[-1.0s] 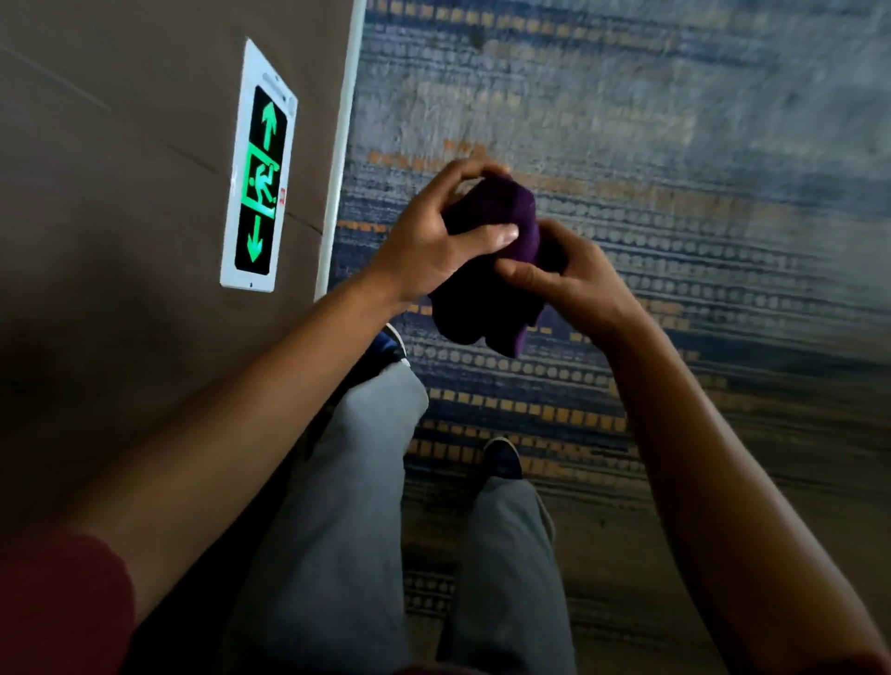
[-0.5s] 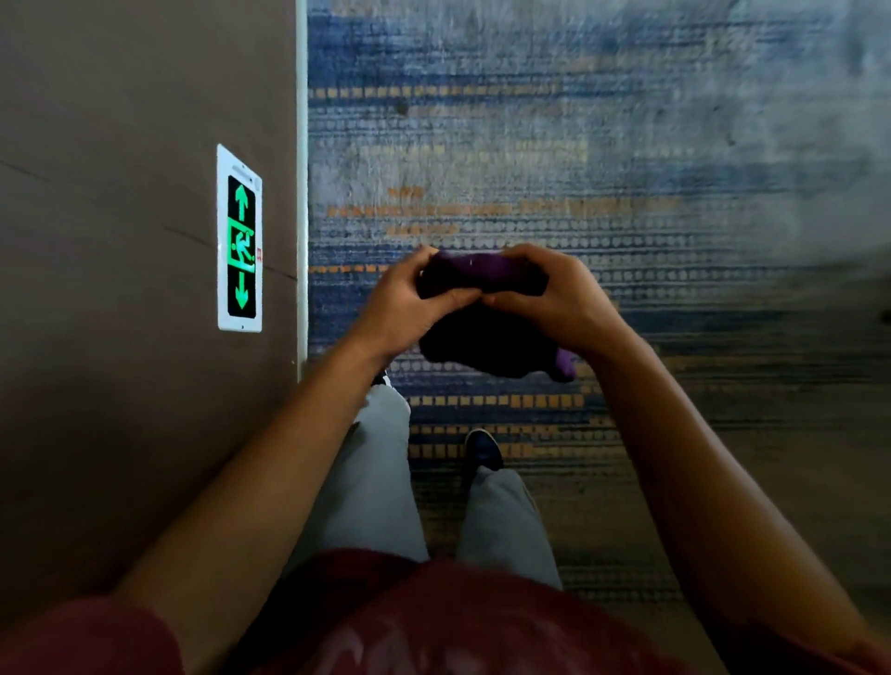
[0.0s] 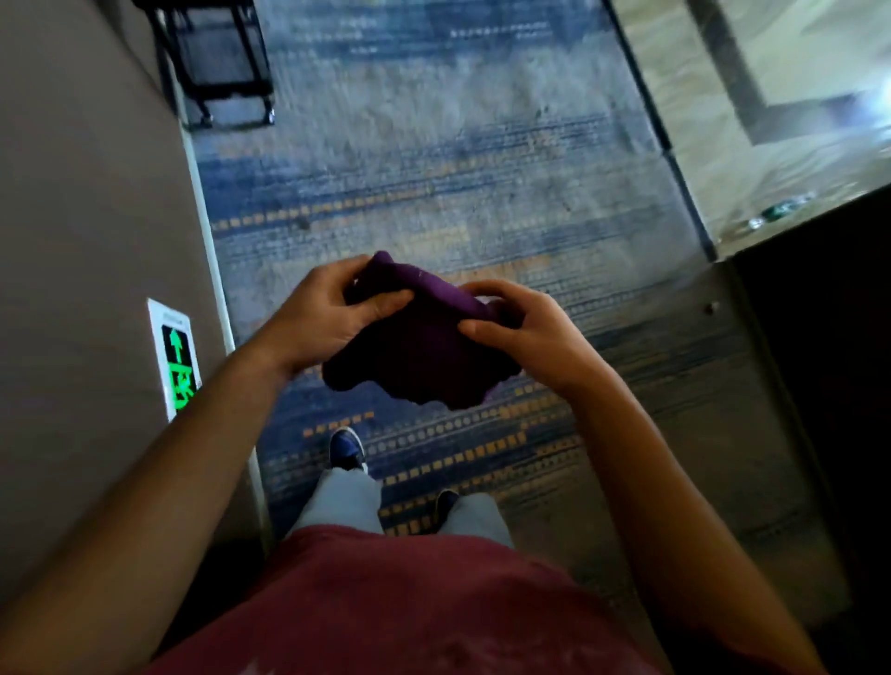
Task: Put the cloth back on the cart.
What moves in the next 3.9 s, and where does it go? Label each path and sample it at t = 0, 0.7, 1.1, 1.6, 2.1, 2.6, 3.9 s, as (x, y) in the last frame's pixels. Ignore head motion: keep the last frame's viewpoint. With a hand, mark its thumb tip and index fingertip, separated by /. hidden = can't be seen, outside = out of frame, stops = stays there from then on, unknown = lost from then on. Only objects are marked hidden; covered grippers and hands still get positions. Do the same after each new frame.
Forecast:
purple cloth: (418, 334) (423, 58) outside outside outside outside outside
left hand: (409, 293)/(410, 283) outside outside outside outside outside outside
right hand: (461, 331)/(460, 296) (526, 75)/(524, 45) outside outside outside outside outside

